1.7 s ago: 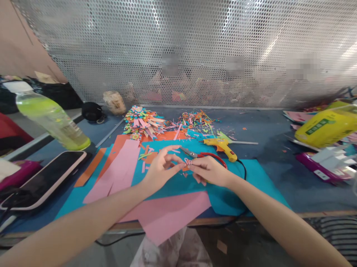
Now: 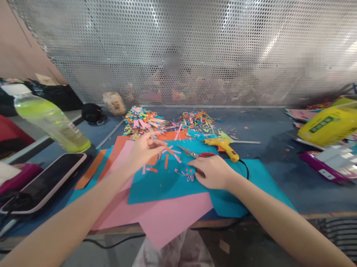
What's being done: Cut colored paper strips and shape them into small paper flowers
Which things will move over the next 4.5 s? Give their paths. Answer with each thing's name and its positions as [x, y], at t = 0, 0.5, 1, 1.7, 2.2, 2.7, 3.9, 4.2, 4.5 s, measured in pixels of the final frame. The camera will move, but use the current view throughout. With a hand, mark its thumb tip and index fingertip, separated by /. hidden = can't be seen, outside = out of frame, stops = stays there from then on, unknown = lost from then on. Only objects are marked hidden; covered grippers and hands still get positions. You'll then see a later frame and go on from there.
small orange paper strip: [166, 149] [165, 146] [171, 139] [180, 130] [181, 128] [182, 129] [178, 147] stops
scissors with yellow and red handles: [202, 159] [204, 162] [205, 157] [206, 151] [206, 150] [206, 150] [209, 161] stops
yellow hot glue gun: [223, 146] [223, 146] [223, 146] [223, 146] [223, 146] [223, 146] [224, 145] [223, 145] [219, 129]
right hand: [198, 171]/[190, 166] [208, 168]/[208, 161] [199, 163]/[206, 152] [198, 156]/[206, 151] [197, 154]/[205, 152] [197, 154]/[206, 152] [217, 146]/[231, 143] [218, 146]/[226, 145] [219, 137]/[226, 133]

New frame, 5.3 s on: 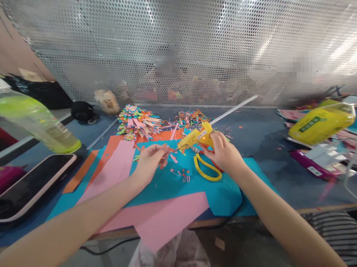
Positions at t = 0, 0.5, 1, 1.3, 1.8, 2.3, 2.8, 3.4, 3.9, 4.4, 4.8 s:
pink looped paper flower: [186, 177] [186, 177] [186, 177] [186, 177] [187, 178] [189, 162] [194, 149] [191, 150] stops
small orange paper strip: [171, 150] [171, 150] [172, 149] [173, 150] [175, 151] [175, 150] [177, 151] [182, 154] [183, 155] stops
yellow hot glue gun: [199, 137] [199, 137] [204, 134] [213, 143] [218, 144] stops
left hand: [169, 149]/[167, 154] [170, 149]/[168, 153] [171, 148]/[168, 153] [172, 148]/[169, 152] [174, 150]/[170, 152] [172, 149]/[171, 150] [175, 149]/[173, 150] [181, 154]/[180, 155] [182, 156]/[181, 156] stops
right hand: [203, 146]/[206, 139] [203, 145]/[207, 139] [206, 143]/[212, 138] [211, 143]/[217, 139] [189, 180]/[190, 169] [192, 162]/[190, 160] [194, 155]/[197, 151] [190, 158]/[195, 152] [190, 158]/[196, 152] stops

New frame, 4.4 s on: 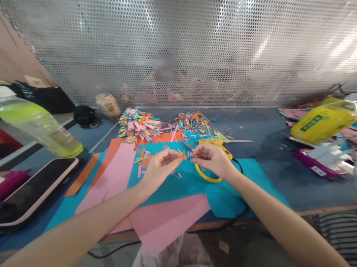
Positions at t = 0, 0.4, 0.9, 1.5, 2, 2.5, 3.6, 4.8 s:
pink looped paper flower: [191, 154] [190, 154] [190, 155] [195, 162] [192, 171] [192, 172] [191, 168] [181, 155]
yellow hot glue gun: [217, 145] [217, 145] [217, 145] [217, 145] [217, 145] [217, 145] [217, 145] [218, 138]
left hand: [183, 158]/[181, 157] [184, 159]/[181, 157] [184, 160]/[182, 155] [178, 160]/[181, 152] [188, 171]/[187, 155] [189, 172]/[186, 156] [184, 164]/[183, 156] [176, 156]/[172, 152]
right hand: [191, 161]/[195, 155] [191, 162]/[195, 156] [191, 163]/[195, 156] [195, 161]/[195, 160] [194, 169]/[191, 170] unknown

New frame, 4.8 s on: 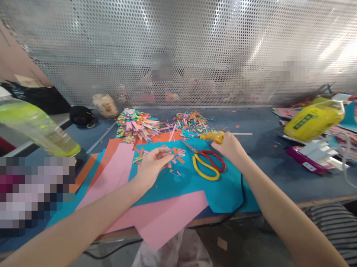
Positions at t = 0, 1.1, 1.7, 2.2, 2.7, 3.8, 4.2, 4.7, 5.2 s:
pink looped paper flower: [180, 154] [169, 150] [169, 150] [169, 150] [168, 148] [170, 148] [173, 149] [180, 153] [188, 161]
yellow hot glue gun: [215, 137] [194, 140] [194, 141] [194, 140] [194, 140] [196, 139] [199, 136] [214, 138] [216, 141]
left hand: [174, 155]/[171, 151] [169, 152]/[164, 148] [169, 152]/[164, 148] [169, 151]/[164, 148] [168, 151]/[163, 148] [169, 151]/[164, 149] [169, 151]/[164, 149] [174, 153]/[171, 149] [182, 158]/[179, 153]
right hand: [213, 143]/[220, 139] [199, 148]/[202, 144] [199, 149]/[200, 145] [200, 150]/[201, 145] [200, 150]/[200, 145] [201, 148]/[203, 145] [204, 145]/[206, 143] [214, 143]/[221, 138] [193, 159]/[183, 155]

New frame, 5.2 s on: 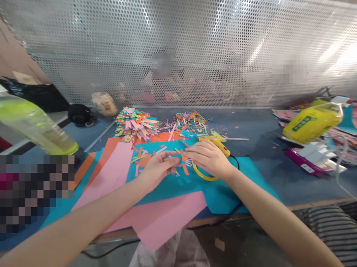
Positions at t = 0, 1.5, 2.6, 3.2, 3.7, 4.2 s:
pink looped paper flower: [187, 162] [186, 163] [186, 164] [186, 161] [190, 153] [189, 156]
left hand: [181, 158]/[178, 153] [180, 167]/[181, 154] [177, 166]/[182, 160] [178, 162]/[179, 144] [171, 154]/[172, 141] [175, 163]/[179, 150]
right hand: [192, 160]/[182, 155] [192, 165]/[188, 164] [192, 166]/[188, 166] [190, 164]/[189, 164] stops

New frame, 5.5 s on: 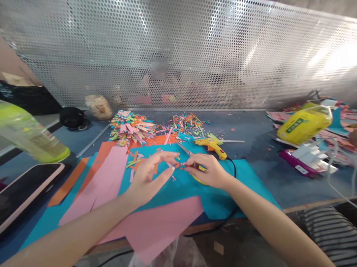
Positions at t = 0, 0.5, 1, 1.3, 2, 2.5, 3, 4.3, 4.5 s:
pink looped paper flower: [181, 166] [183, 164] [183, 163] [182, 164] [182, 164] [182, 165] [181, 165] [187, 153] [191, 152]
left hand: [172, 167]/[177, 159] [175, 164]/[176, 155] [174, 164]/[175, 157] [174, 165]/[174, 158] [175, 163]/[175, 154] [177, 166]/[177, 156] [173, 161]/[173, 152] [160, 151]/[164, 147] [178, 191]/[187, 187]
right hand: [186, 169]/[185, 169] [185, 170]/[186, 172] [185, 169]/[186, 172] [185, 169]/[186, 171] [185, 170]/[187, 172] [184, 170]/[186, 172] [185, 171]/[186, 173] [189, 156]/[190, 159] [191, 152]/[193, 156]

